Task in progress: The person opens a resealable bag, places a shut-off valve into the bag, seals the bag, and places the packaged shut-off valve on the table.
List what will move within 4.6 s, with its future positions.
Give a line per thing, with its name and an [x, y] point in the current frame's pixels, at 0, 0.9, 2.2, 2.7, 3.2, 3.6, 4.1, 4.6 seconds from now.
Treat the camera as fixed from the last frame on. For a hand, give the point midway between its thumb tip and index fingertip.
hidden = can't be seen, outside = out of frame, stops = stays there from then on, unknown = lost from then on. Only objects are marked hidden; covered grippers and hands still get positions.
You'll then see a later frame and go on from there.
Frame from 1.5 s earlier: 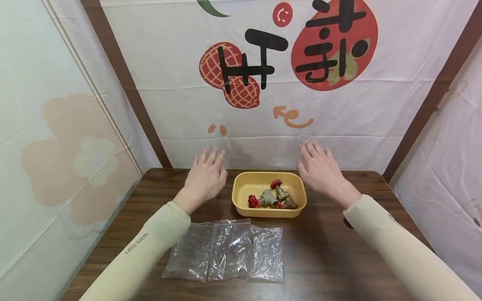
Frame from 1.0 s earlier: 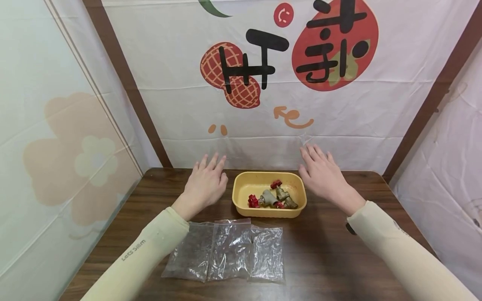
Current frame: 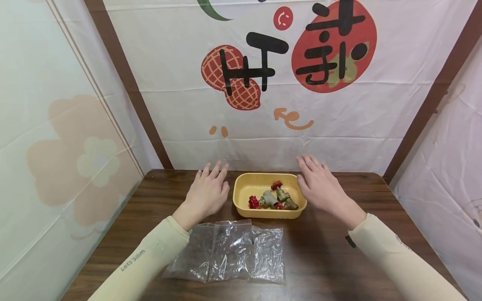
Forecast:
left hand: [218, 172] [221, 195] [225, 210] [226, 214] [228, 218] stops
right hand: [288, 165] [272, 185] [260, 218] [260, 230] [256, 231] [256, 234] [259, 239] [263, 240]

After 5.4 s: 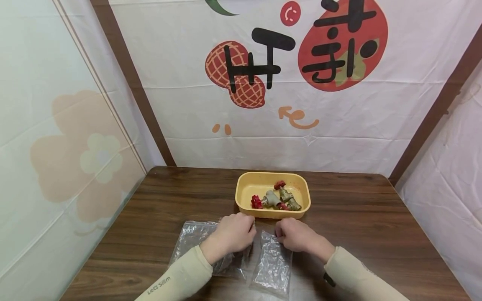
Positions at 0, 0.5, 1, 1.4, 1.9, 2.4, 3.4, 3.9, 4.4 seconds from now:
small clear resealable bag: [273, 263] [274, 264] [275, 263] [273, 257] [269, 248] [270, 239] [265, 234] [264, 232] [263, 231]
left hand: [241, 229] [250, 235] [254, 232] [253, 226] [253, 217] [254, 213] [257, 208] [258, 207] [259, 203]
right hand: [271, 239] [270, 237] [272, 234] [267, 228] [266, 224] stops

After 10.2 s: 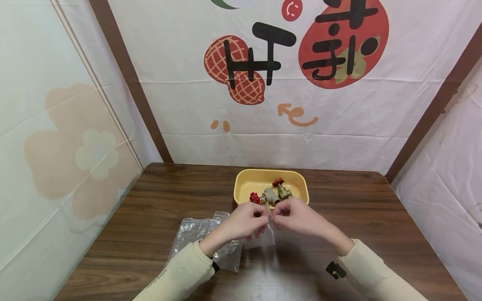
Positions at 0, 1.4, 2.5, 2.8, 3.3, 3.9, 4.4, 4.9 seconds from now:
small clear resealable bag: [262, 229] [260, 225] [266, 222] stops
left hand: [255, 223] [248, 219] [266, 216] stops
right hand: [264, 221] [273, 218] [268, 215] [267, 214] [265, 211] [260, 223] [266, 226] [258, 217]

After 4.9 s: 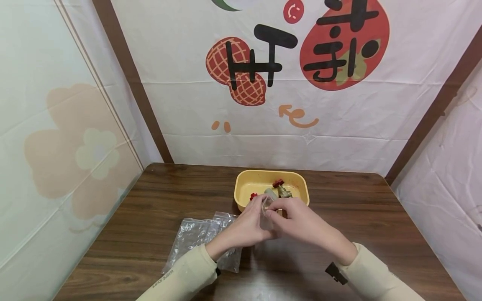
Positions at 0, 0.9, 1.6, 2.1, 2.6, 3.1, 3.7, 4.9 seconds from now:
left hand: [265, 215] [263, 218] [265, 218] [265, 217] [270, 221] [269, 223] [260, 231] [267, 220]
right hand: [259, 217] [261, 228] [258, 225] [262, 227] [259, 225] [263, 222] [269, 207] [259, 226]

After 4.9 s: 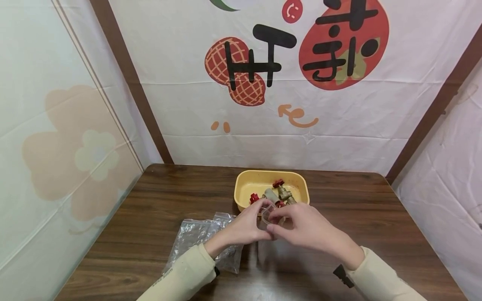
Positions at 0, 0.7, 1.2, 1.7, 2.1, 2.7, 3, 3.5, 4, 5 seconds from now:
right hand: [258, 227] [262, 233] [262, 233] [272, 208] [277, 178] [281, 184] [283, 191] [285, 199] [285, 200] [285, 203]

